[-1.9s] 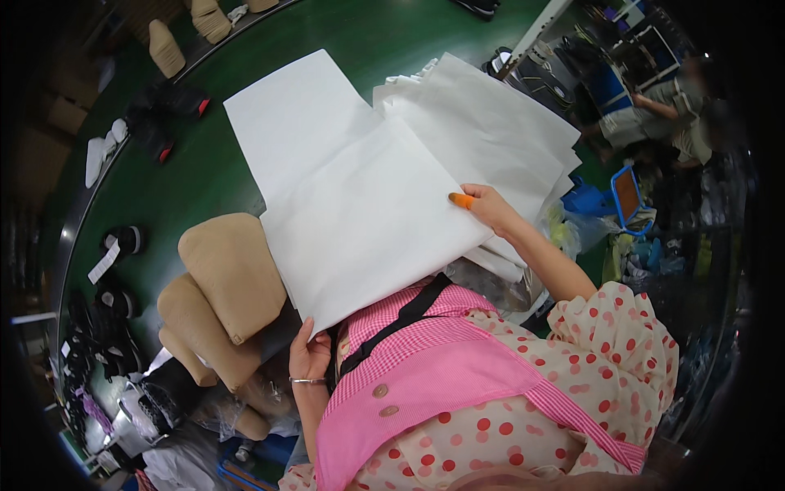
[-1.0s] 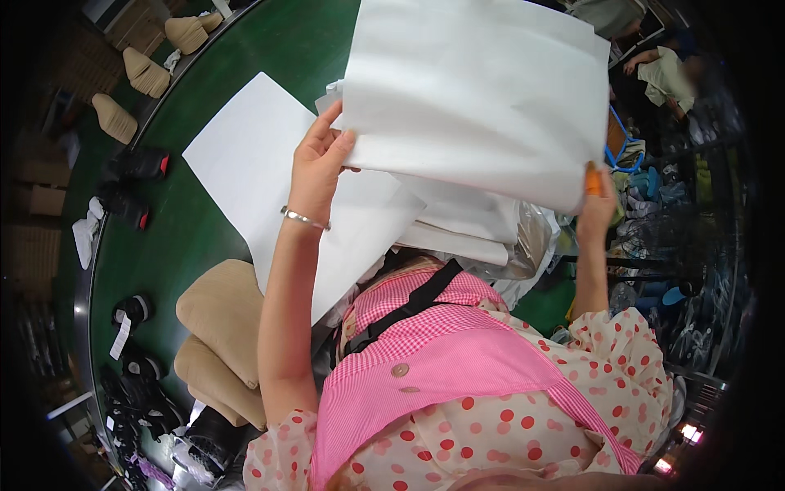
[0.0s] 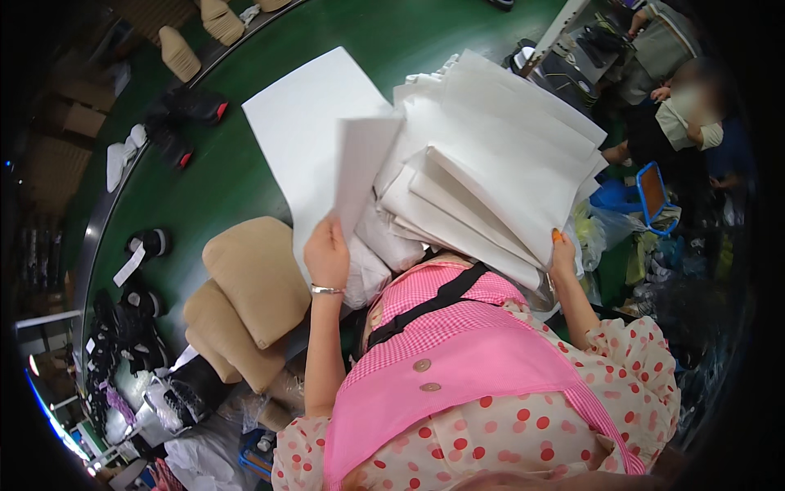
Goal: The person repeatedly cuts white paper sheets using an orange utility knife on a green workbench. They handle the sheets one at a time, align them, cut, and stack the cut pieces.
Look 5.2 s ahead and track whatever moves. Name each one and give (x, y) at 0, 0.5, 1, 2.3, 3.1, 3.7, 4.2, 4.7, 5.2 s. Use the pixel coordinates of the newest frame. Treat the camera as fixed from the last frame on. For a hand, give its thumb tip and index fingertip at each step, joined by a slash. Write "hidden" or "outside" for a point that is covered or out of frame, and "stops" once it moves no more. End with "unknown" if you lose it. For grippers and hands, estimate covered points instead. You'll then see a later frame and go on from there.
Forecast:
white paper sheet: (515, 153) (498, 158) (521, 161) (515, 162) stops
white paper sheet: (325, 160) (298, 185) (263, 243) (307, 245) (332, 220) (302, 240) (312, 250) (381, 250) (332, 227)
stack of flat white paper: (319, 160) (325, 164) (339, 152) (325, 119) stops
left hand: (342, 225)/(340, 222) (346, 239)/(346, 215) (355, 269)/(348, 241) (330, 324)/(320, 314) (328, 295)/(302, 282) (333, 275)/(288, 266) (343, 273)/(322, 244) (372, 305)/(373, 302) (340, 307)/(351, 315)
right hand: (552, 232)/(548, 232) (549, 230)/(557, 225) (450, 218)/(436, 196) (412, 251)/(405, 242) (429, 206)/(421, 204) (403, 249)/(396, 249) (506, 265)/(517, 245) (526, 64)/(498, 42) (490, 114)/(468, 94)

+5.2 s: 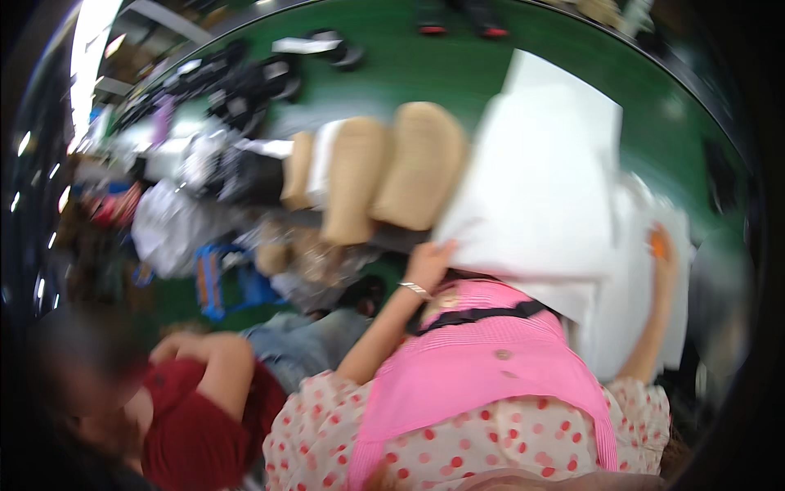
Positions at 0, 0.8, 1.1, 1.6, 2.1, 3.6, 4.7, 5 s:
white paper sheet: (540, 196) (533, 229) (535, 231) (541, 227) (552, 232) (568, 171) (542, 228) (545, 236)
left hand: (455, 244)/(451, 257) (436, 236)/(439, 234) (444, 241)/(444, 235) (450, 238)/(445, 238) (461, 252)/(453, 256) (486, 185)/(489, 191) (455, 238)/(455, 239) (450, 243)/(450, 240)
right hand: (654, 251)/(656, 225) (601, 291)/(597, 294) (598, 321)/(599, 316) (601, 292)/(596, 302) (608, 315)/(618, 302) (613, 270)/(608, 270) (592, 304)/(590, 304) (589, 313)/(587, 317)

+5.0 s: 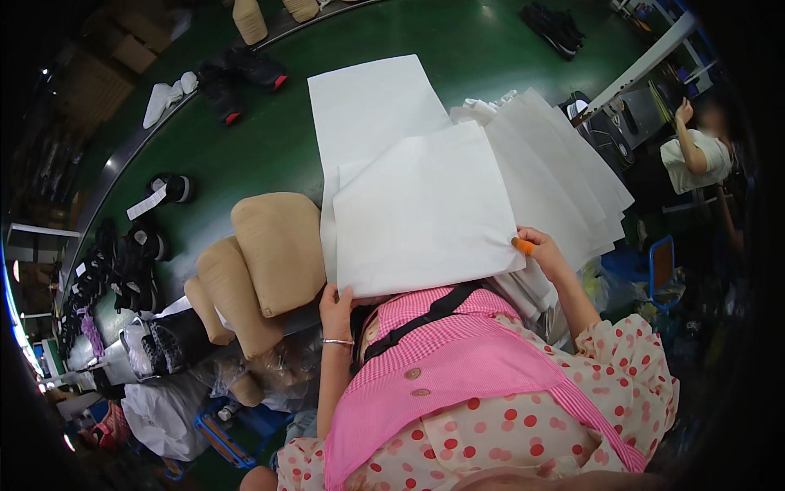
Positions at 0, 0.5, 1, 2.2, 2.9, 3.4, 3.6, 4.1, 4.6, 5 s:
white paper sheet: (423, 215) (427, 220) (563, 177) (552, 183) stops
white paper sheet: (374, 110) (374, 110) (374, 110) (374, 110) (398, 121) (416, 158) (404, 163) (385, 173) (372, 172) (377, 172)
stack of flat white paper: (374, 117) (374, 117) (374, 117) (374, 117) (403, 130) (436, 154) (422, 156) (368, 185) (350, 195) (352, 187)
left hand: (349, 286)/(348, 283) (351, 285)/(358, 284) (454, 134)/(460, 123) (437, 271)/(439, 231) (357, 224)/(357, 213) (400, 262)/(409, 248) (409, 275)/(415, 255) (455, 258)/(431, 232) (433, 234)/(428, 226) (405, 240)/(404, 233)
right hand: (514, 241)/(515, 245) (515, 240)/(512, 244) (671, 223)/(682, 205) (487, 225)/(493, 205) (487, 227)/(494, 207) (471, 206)/(464, 194) (469, 197)/(457, 196) (458, 209)/(447, 206) (448, 212)/(443, 213) (423, 212)/(406, 199)

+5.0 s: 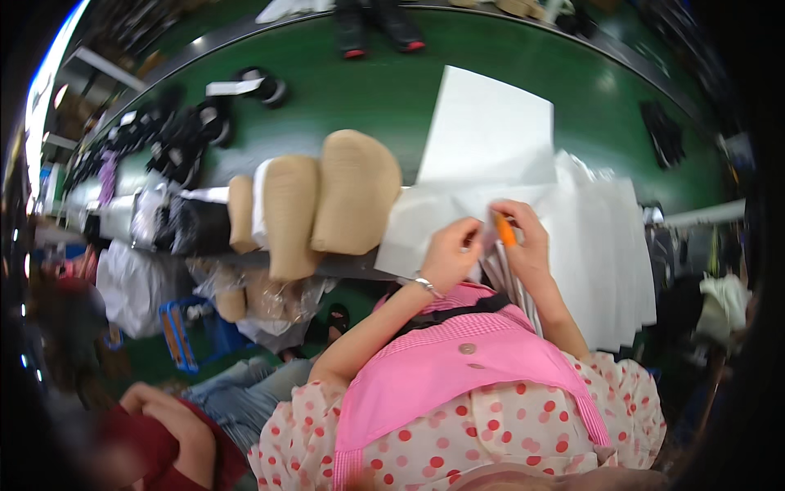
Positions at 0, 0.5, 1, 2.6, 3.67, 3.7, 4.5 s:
white paper sheet: (478, 172) (486, 197) (474, 196) (527, 217) (480, 234) stops
stack of flat white paper: (478, 172) (498, 131) stops
left hand: (477, 239)/(479, 233) (410, 259)/(410, 256) (384, 257)/(388, 257) (414, 259)/(416, 265) (397, 272)/(390, 277) (397, 272)/(390, 276) (394, 278)/(392, 280)
right hand: (505, 225)/(499, 207) (477, 258)/(476, 236) (434, 251)/(436, 240) (636, 248)/(623, 237) (557, 286)/(557, 289) (555, 287)/(555, 289) (558, 279)/(561, 273)

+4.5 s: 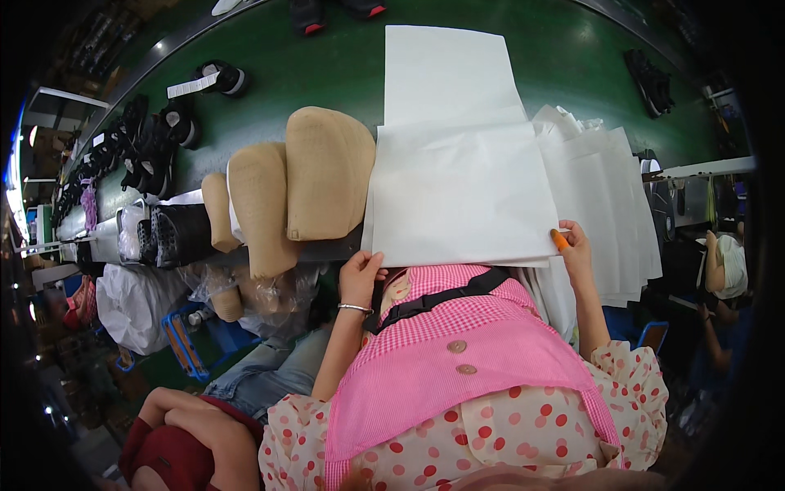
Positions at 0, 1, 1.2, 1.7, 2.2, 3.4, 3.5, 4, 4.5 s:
white paper sheet: (464, 196) (607, 208) (634, 219) (597, 226) (584, 232) (606, 207) stops
white paper sheet: (448, 80) (448, 80) (448, 80) (448, 80) (475, 134) (462, 148) (460, 156) (459, 150) (465, 141)
stack of flat white paper: (448, 86) (448, 86) (448, 86) (448, 86) (473, 133) (457, 151) stops
left hand: (381, 255)/(379, 257) (496, 196)/(502, 168) (543, 182)/(546, 160) (456, 266)/(480, 223) (436, 197)/(446, 182) (364, 244)/(358, 240) (355, 249)/(348, 250) (368, 245)/(372, 244) (373, 235)/(379, 238)
right hand: (554, 233)/(556, 226) (673, 297)/(688, 280) (655, 333)/(664, 325) (578, 319)/(576, 314) (559, 310)/(553, 309) (471, 222)/(465, 205) (478, 232)/(473, 211) (426, 228)/(419, 196) (422, 219)/(424, 200)

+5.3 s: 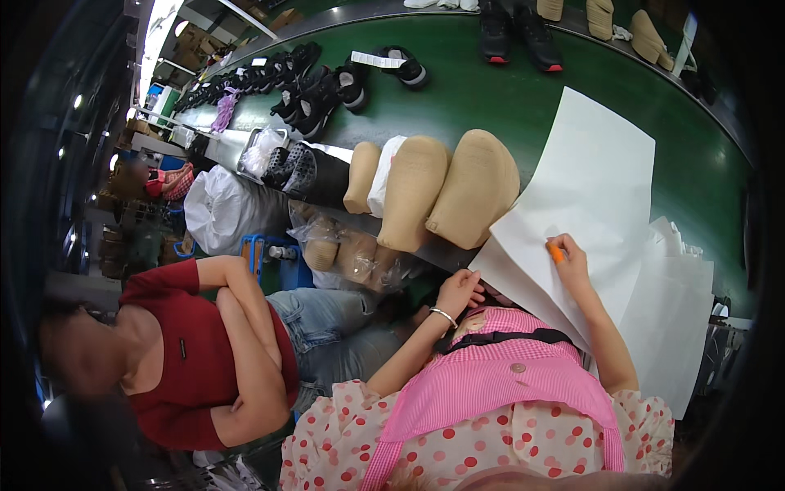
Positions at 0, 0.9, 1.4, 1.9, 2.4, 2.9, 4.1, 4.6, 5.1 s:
white paper sheet: (583, 221) (582, 261) (588, 268) (574, 223) (571, 250) (569, 253) (569, 257) (568, 263) (566, 263)
left hand: (477, 273)/(477, 280) (515, 291)/(531, 286) (493, 275)/(487, 283) (493, 259)/(488, 267) (488, 263)/(474, 274) (489, 270)/(482, 275) (489, 273)/(483, 272) (489, 286)/(482, 271) (484, 286)/(478, 273)
right hand: (546, 246)/(549, 247) (609, 338)/(605, 333) (668, 311)/(658, 301) (638, 328)/(635, 327) (623, 343)/(621, 345) (631, 336)/(627, 336) (627, 329)/(632, 320) (627, 329)/(625, 328) (593, 213)/(590, 209)

